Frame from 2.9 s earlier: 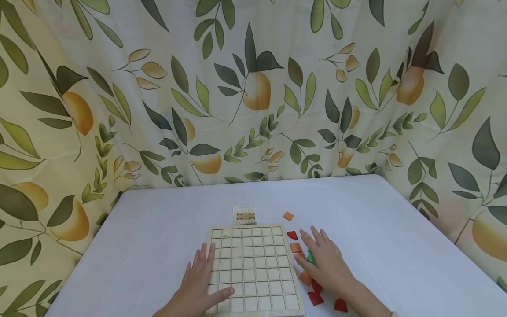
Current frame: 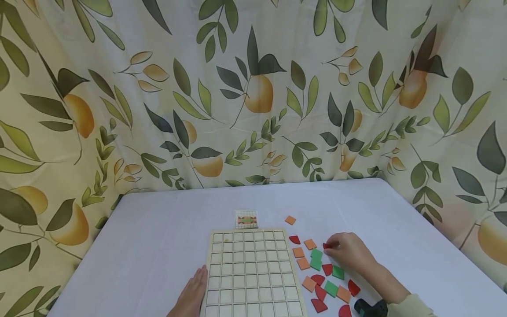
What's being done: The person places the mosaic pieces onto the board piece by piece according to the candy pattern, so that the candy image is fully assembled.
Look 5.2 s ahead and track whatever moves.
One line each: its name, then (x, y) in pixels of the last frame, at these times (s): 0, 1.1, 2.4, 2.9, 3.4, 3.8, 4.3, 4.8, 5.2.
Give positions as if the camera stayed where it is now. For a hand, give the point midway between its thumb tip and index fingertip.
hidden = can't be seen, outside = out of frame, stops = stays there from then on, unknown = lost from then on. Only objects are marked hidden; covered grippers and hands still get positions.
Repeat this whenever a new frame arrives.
red quarter-circle tile: (327, 246) (330, 250) (301, 250) (290, 254) (284, 255) stops
right hand: (332, 249) (336, 248) (310, 251) (299, 255) (294, 257) stops

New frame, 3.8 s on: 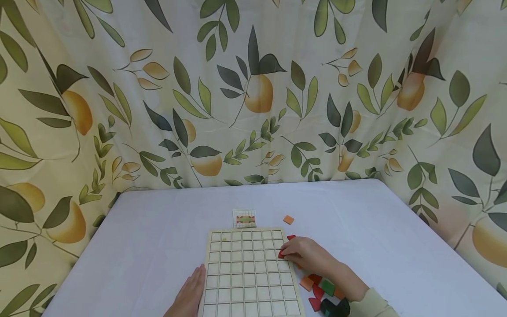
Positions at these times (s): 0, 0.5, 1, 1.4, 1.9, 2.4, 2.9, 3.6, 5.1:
orange square tile: (288, 220) (288, 220) (288, 220) (288, 220) (288, 220) (288, 220) (289, 220) (289, 220) (290, 252)
right hand: (291, 258) (290, 258) (291, 258) (292, 257) (297, 232) (297, 220) (299, 217) (298, 219) (297, 250)

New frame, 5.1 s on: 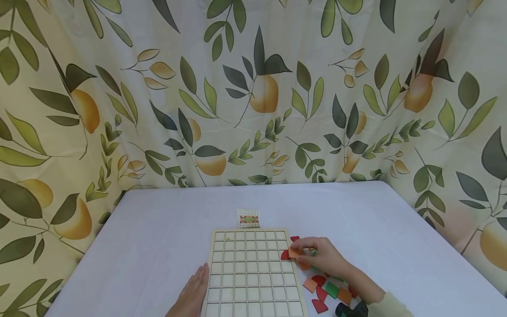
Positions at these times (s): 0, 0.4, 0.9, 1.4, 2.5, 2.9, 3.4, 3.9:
orange square tile: (294, 253) (291, 261) (291, 265) stops
right hand: (301, 251) (299, 260) (299, 264) (296, 265) (298, 259) (301, 247) (302, 242) (305, 239)

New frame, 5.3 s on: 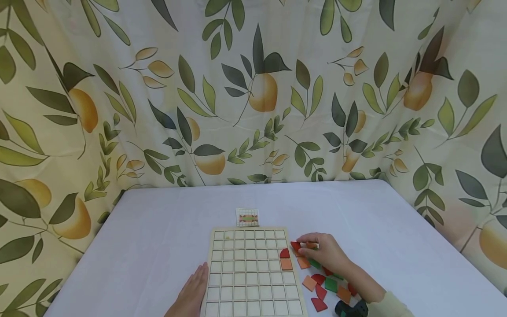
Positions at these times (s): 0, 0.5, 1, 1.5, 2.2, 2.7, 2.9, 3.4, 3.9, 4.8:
red quarter-circle tile: (296, 246) (294, 258) (292, 272) (290, 277) stops
right hand: (305, 245) (303, 257) (301, 271) (300, 278) (299, 278) (297, 277) (298, 277) (299, 276) (308, 259) (321, 278)

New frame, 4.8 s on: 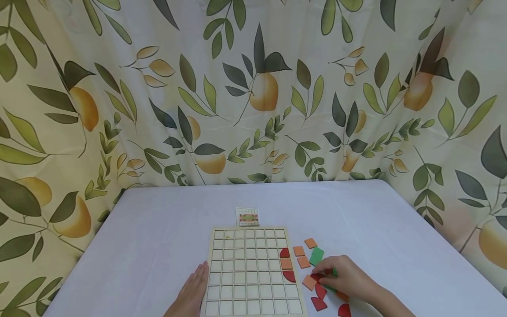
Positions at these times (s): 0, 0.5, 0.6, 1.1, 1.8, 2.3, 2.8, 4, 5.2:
red quarter-circle tile: (316, 276) (314, 273) (315, 273) (315, 273) (304, 265) (294, 260) (283, 256) (273, 252) (272, 252)
right hand: (321, 278) (319, 274) (318, 274) (318, 275) (307, 264) (298, 260) (288, 256) (278, 252) (280, 252)

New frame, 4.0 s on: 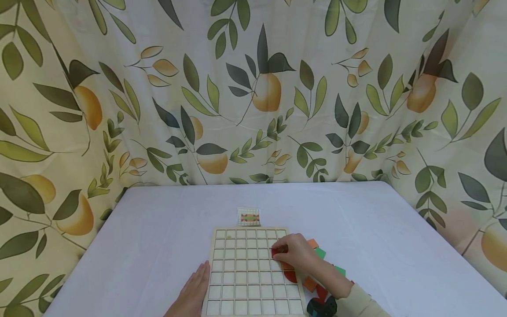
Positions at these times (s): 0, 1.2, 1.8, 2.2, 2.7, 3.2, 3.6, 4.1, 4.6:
right hand: (280, 252) (281, 253) (306, 252) (319, 251) (325, 251) stops

